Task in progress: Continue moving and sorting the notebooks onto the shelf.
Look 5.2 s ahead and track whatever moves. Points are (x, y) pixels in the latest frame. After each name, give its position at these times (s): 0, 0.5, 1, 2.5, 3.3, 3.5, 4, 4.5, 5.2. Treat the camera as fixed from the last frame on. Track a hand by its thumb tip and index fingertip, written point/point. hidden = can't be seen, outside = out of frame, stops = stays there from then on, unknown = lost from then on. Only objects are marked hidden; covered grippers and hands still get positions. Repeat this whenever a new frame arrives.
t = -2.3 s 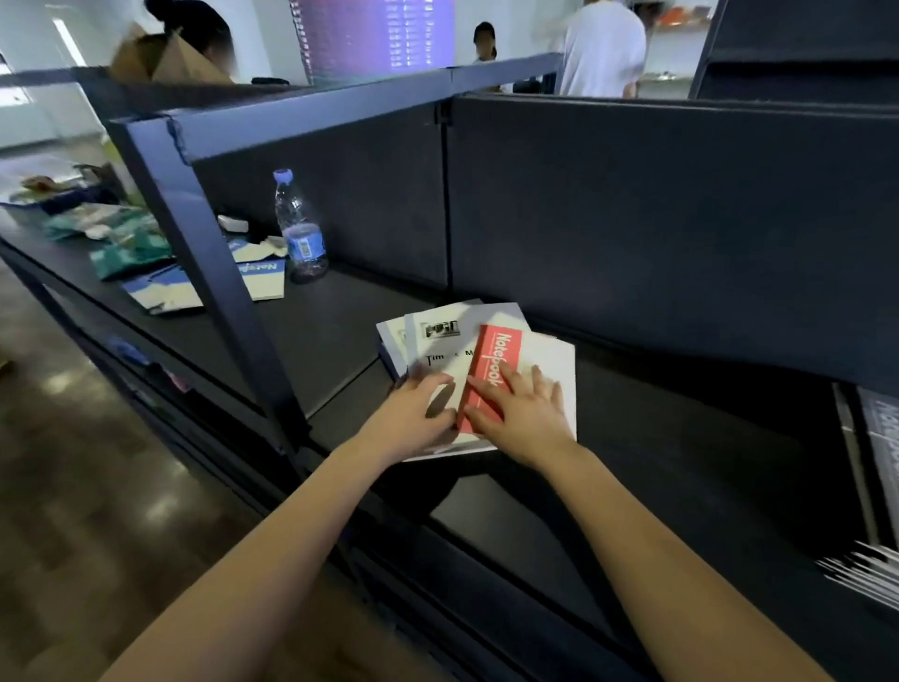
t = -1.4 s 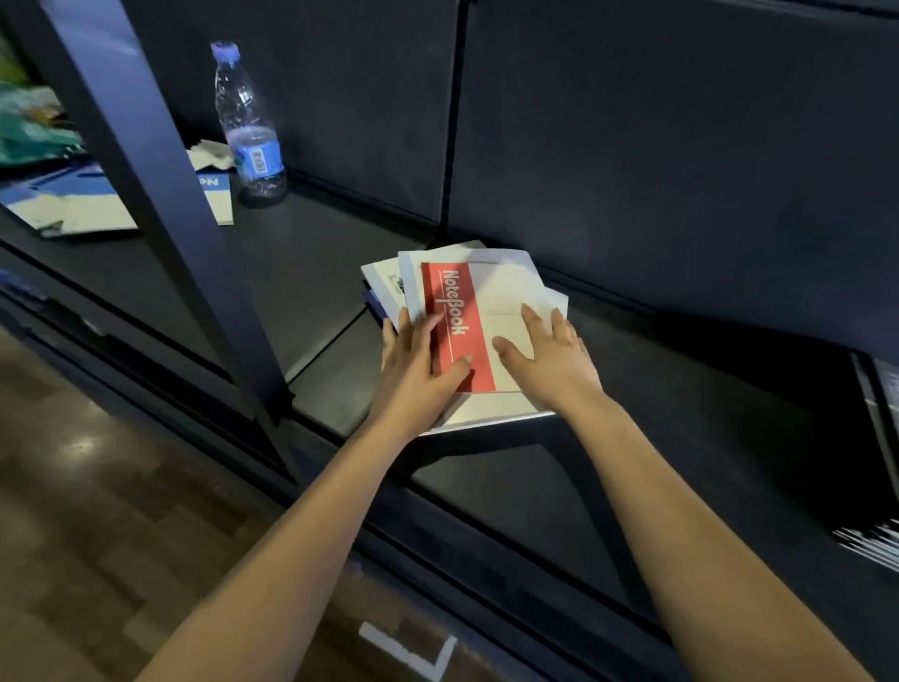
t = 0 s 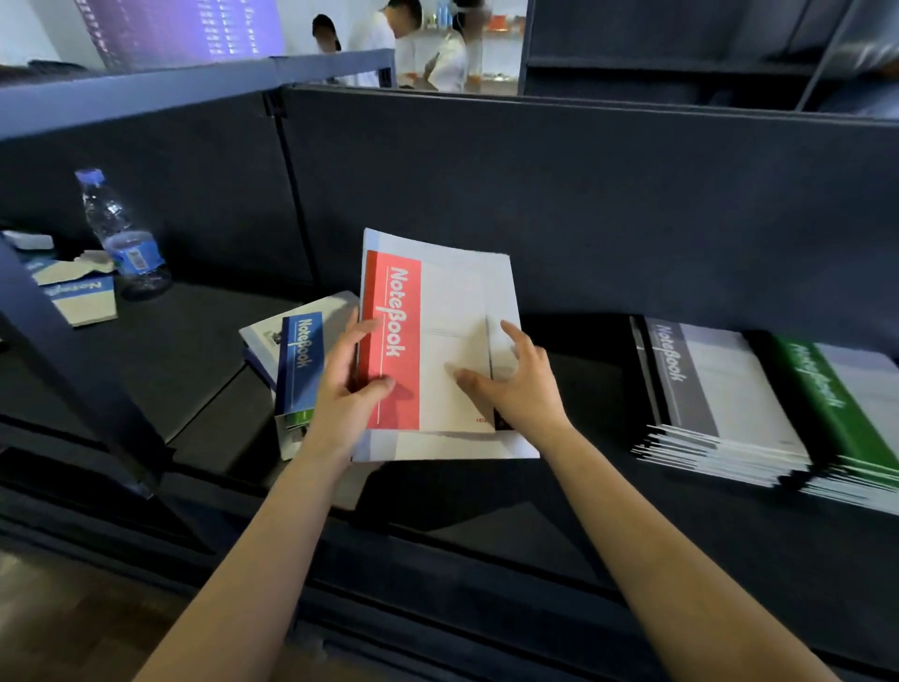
red-striped notebook: (428, 345) (674, 349) outside outside outside stops
white Time & Memory notebook: (447, 352) (659, 369) outside outside outside outside outside outside outside
left hand: (394, 378)/(383, 324) (586, 388)/(575, 324) outside outside outside outside outside outside outside
right hand: (457, 366)/(507, 317) (722, 389)/(760, 330) outside outside outside outside outside outside outside

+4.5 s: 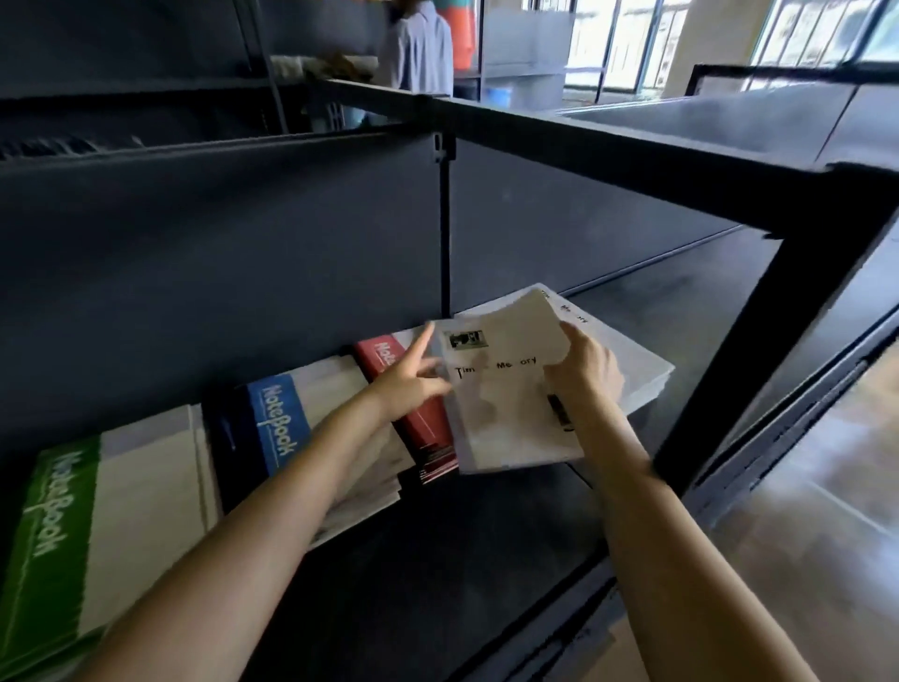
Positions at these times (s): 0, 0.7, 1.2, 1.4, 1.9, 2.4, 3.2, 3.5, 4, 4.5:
white Time & Memory notebook: (513, 387) (522, 379) (548, 346) (558, 342) stops
left hand: (454, 385)/(432, 317) (436, 397)/(447, 359) (436, 396)/(453, 368) (439, 398)/(457, 376) (448, 401)/(455, 379) (371, 370)/(374, 339) outside outside unknown
right hand: (559, 363)/(563, 315) (445, 447)/(471, 380) (538, 415)/(517, 389) (544, 401)/(518, 378) (536, 381)/(527, 375) (406, 377)/(411, 331) outside outside unknown

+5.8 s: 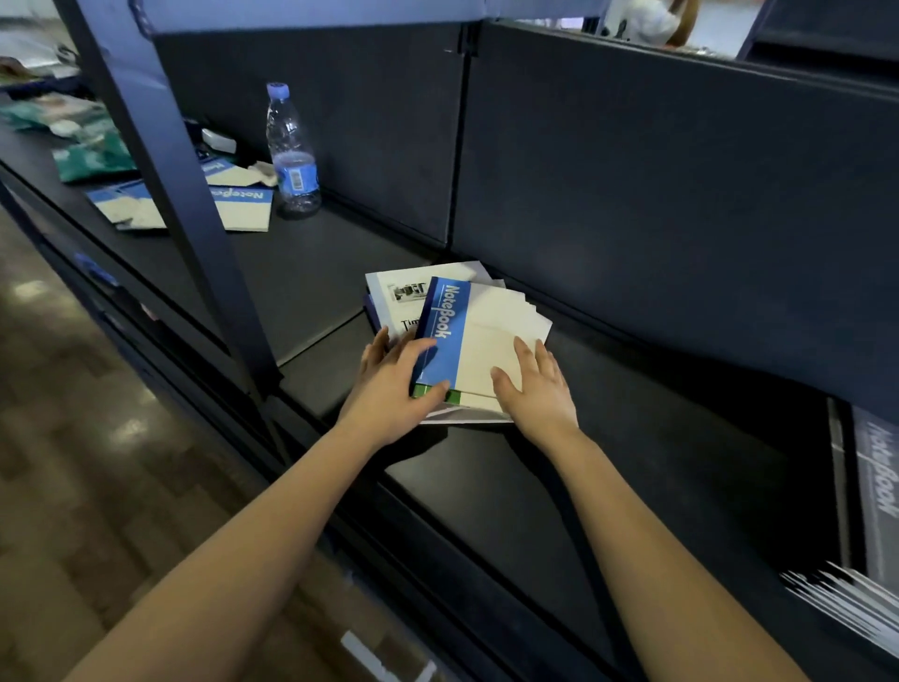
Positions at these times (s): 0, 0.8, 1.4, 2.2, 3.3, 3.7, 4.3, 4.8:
blue-striped notebook: (475, 339) (532, 328) (846, 375) outside outside stops
green-striped notebook: (457, 398) (613, 445) (773, 493) outside outside outside outside outside
left hand: (443, 381)/(430, 336) (495, 362)/(473, 310) (814, 405)/(812, 331) outside outside outside outside outside
right hand: (496, 367)/(520, 336) (567, 387)/(574, 326) outside outside outside outside outside outside

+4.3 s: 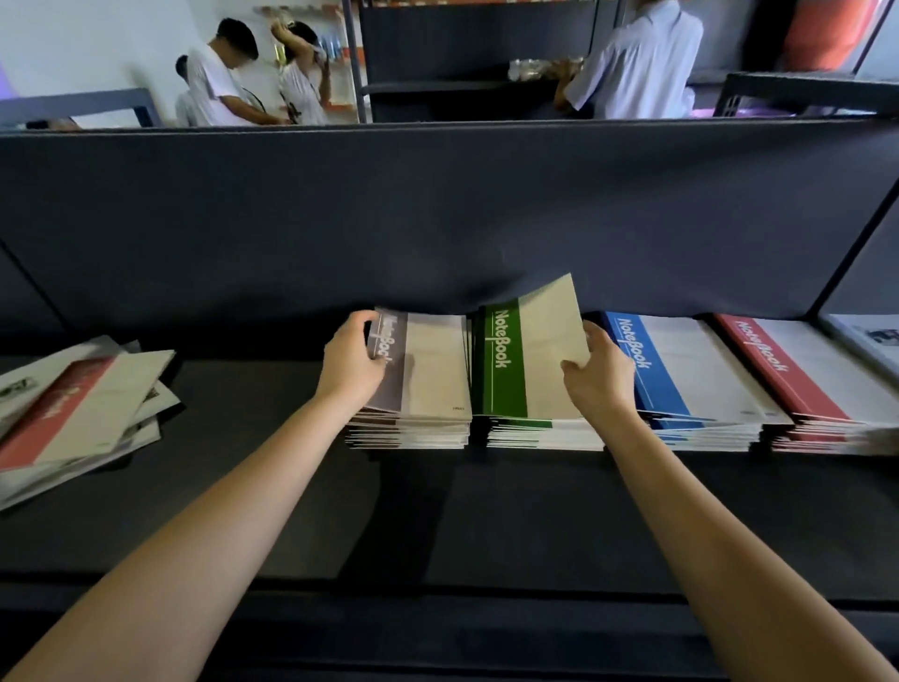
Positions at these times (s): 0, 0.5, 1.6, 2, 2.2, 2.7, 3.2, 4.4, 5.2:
red-striped notebook: (84, 408) (84, 408) (84, 408) (84, 408) (84, 408) (84, 408) (75, 409) (75, 403) (222, 328)
white Time & Memory notebook: (35, 382) (35, 382) (35, 382) (35, 382) (35, 382) (35, 382) (47, 413) (101, 431) (271, 341)
left hand: (382, 355)/(376, 314) (459, 373)/(451, 344) (371, 377)/(369, 363) (209, 445)/(208, 423) (161, 483)/(160, 454) (76, 500)/(77, 468) (24, 427)/outside (50, 393)/(29, 369) (254, 337)/(237, 292)
right hand: (568, 361)/(585, 321) (518, 371)/(529, 351) (434, 359)/(433, 332) (264, 412)/(258, 374) (220, 444)/(211, 405) (144, 458)/(143, 421) (103, 399)/(142, 386) (121, 409)/(181, 370) (301, 349)/(370, 290)

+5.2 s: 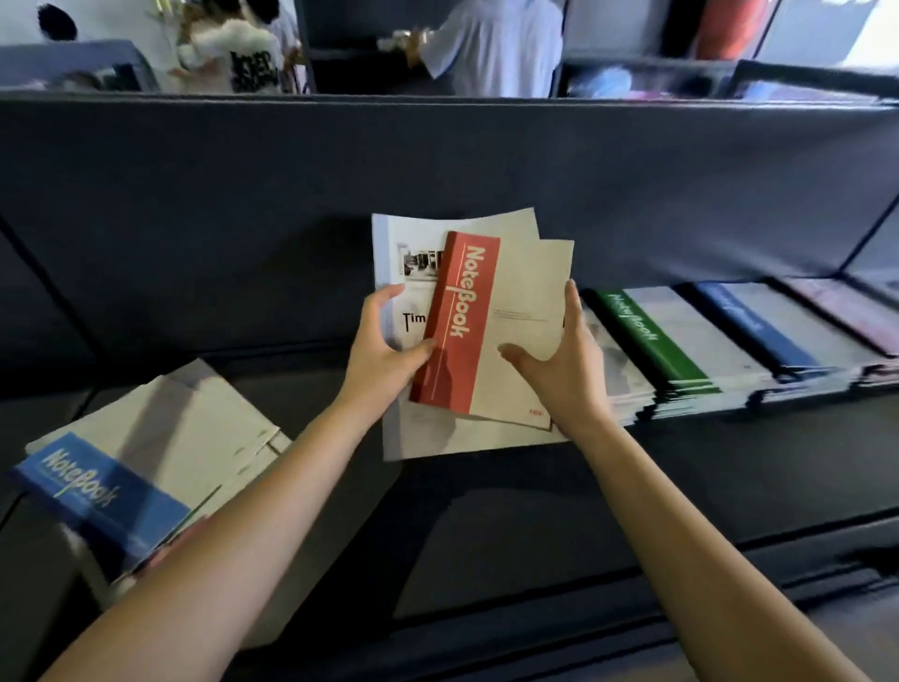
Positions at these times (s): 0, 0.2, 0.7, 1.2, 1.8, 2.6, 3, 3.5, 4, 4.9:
red-striped notebook: (494, 329) (597, 332) outside outside outside outside outside stops
white Time & Memory notebook: (457, 340) (547, 341) (854, 354) outside (817, 314) (835, 317) (850, 315) (860, 289) outside outside
left hand: (441, 337)/(407, 289) (529, 338)/(502, 290) (834, 342)/(790, 290) outside/(882, 295) (776, 303)/(748, 257) (772, 312)/(741, 270) (784, 311)/(750, 267) (806, 282)/(777, 232) (872, 280)/(848, 238) (874, 306)/(869, 280)
right hand: (497, 345)/(563, 276) (578, 347)/(652, 283) (893, 367)/outside outside (891, 332)/outside (877, 320)/(880, 287) (870, 304)/(856, 310) (861, 310)/(860, 266) outside outside

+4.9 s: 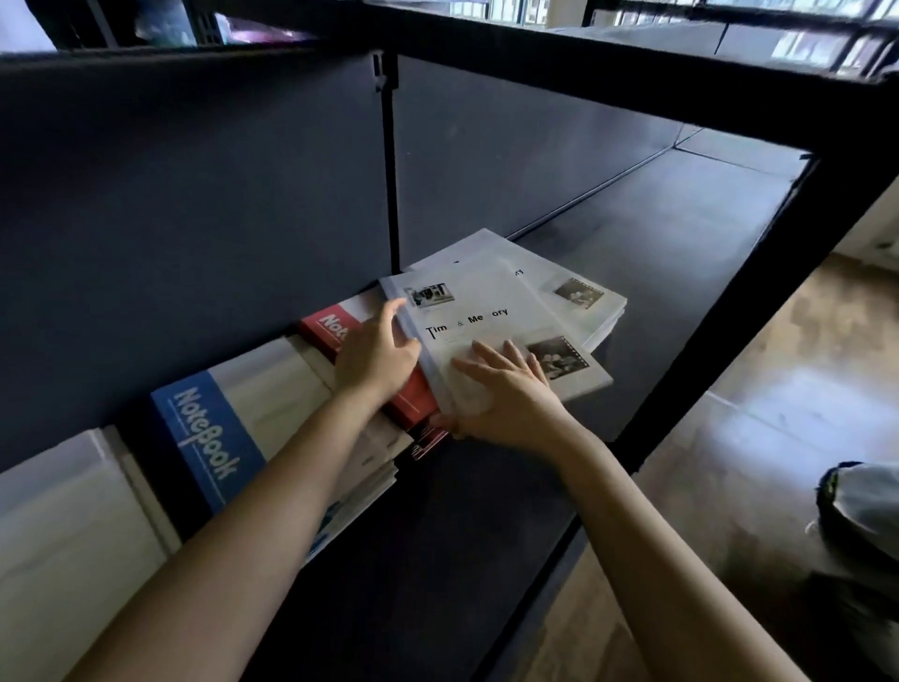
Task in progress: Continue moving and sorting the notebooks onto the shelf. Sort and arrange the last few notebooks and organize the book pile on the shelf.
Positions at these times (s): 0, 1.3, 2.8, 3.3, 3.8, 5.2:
white Time & Memory notebook: (492, 337) (528, 287) hidden hidden hidden hidden
right hand: (430, 417)/(447, 350) (493, 325)/(485, 305) unknown

